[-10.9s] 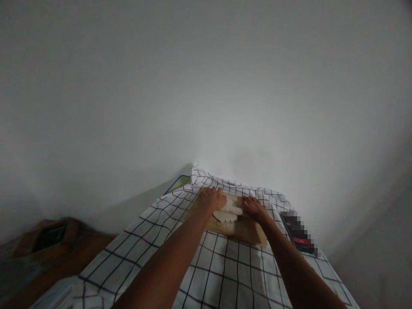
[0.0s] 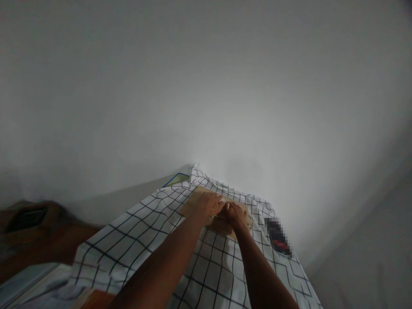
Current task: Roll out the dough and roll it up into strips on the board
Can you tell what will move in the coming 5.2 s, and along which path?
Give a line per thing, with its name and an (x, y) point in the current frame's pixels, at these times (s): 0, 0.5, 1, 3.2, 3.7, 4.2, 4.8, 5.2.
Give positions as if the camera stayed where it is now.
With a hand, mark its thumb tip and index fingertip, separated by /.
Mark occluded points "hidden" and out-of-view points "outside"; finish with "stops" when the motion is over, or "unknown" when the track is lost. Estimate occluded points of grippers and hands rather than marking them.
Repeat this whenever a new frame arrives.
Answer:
wooden rolling pin: (223, 209) (219, 224) (218, 219) (223, 204) (221, 208) (218, 214) (221, 215) (224, 207)
left hand: (223, 203)/(223, 199) (217, 222)/(221, 209) (213, 228)/(218, 213) (225, 193)/(222, 194) unknown
right hand: (230, 205)/(226, 209) (224, 220)/(227, 211) (223, 224)/(225, 213) (226, 196)/(226, 196) unknown

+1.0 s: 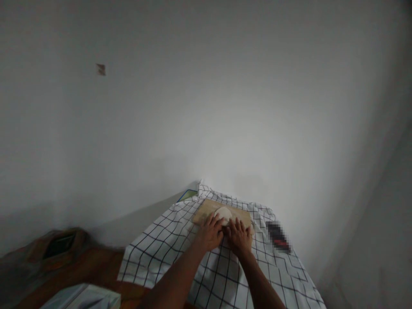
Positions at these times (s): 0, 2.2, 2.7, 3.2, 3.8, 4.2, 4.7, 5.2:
wooden rolling pin: (225, 225) (228, 213) (227, 215) (224, 219) (228, 222) (230, 216) stops
flat piece of pale dough: (223, 215) (221, 219) (223, 214) (223, 215) (225, 223) stops
left hand: (221, 232)/(224, 220) (229, 203)/(226, 204) unknown
right hand: (229, 228)/(230, 220) (231, 206)/(231, 206) unknown

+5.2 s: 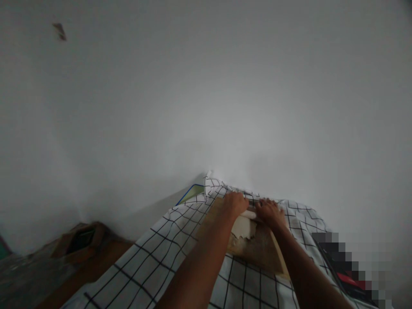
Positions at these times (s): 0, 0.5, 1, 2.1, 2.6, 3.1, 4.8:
wooden rolling pin: (251, 215) (251, 225) (252, 234) (254, 233) (252, 217) (250, 212) (257, 257)
flat piece of pale dough: (243, 226) (245, 223) (246, 218) (250, 221) (242, 222) (238, 223) (245, 221)
left hand: (245, 198)/(240, 201) (245, 208)/(243, 206) (247, 218)/(244, 214) (250, 222)/(247, 215) (243, 204)/(240, 205) (244, 195)/(238, 199) (251, 254)/(247, 228)
right hand: (259, 204)/(259, 202) (262, 217)/(260, 219) (262, 231)/(259, 227) (263, 231)/(262, 221) (266, 210)/(264, 215) (265, 201)/(265, 207) unknown

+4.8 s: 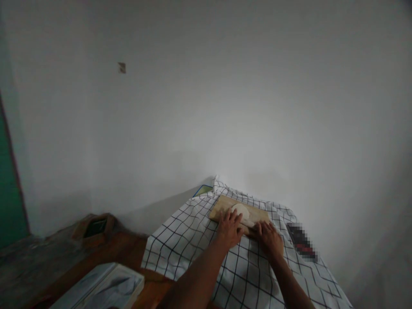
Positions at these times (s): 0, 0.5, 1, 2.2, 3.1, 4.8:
wooden rolling pin: (248, 231) (249, 219) (251, 217) (251, 216) (250, 224) (250, 219)
flat piece of pale dough: (241, 214) (244, 213) (249, 216) (245, 218) (243, 213) (249, 219)
left hand: (245, 228)/(243, 214) (248, 220)/(245, 210) (252, 214)/(247, 214) (252, 208)/(249, 204) (246, 215)/(240, 210) (244, 202)/(240, 206)

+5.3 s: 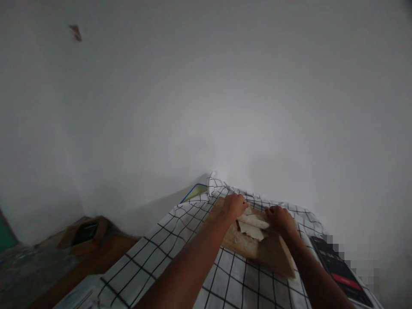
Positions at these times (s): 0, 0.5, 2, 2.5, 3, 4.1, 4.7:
wooden rolling pin: (254, 222) (256, 225) (253, 241) (265, 229) (254, 235) (283, 235) (287, 236)
flat piece of pale dough: (252, 227) (253, 226) (254, 229) (252, 228) (253, 228) hidden (257, 185)
left hand: (249, 204)/(243, 206) (244, 205)/(242, 206) (240, 234)/(242, 232) (221, 225)/(224, 218) (221, 225)/(224, 217) unknown
right hand: (266, 207)/(268, 216) (268, 219)/(266, 219) (261, 255)/(268, 247) (288, 256)/(285, 244) (280, 268)/(269, 245) (295, 261)/(285, 250) (299, 265)/(288, 253)

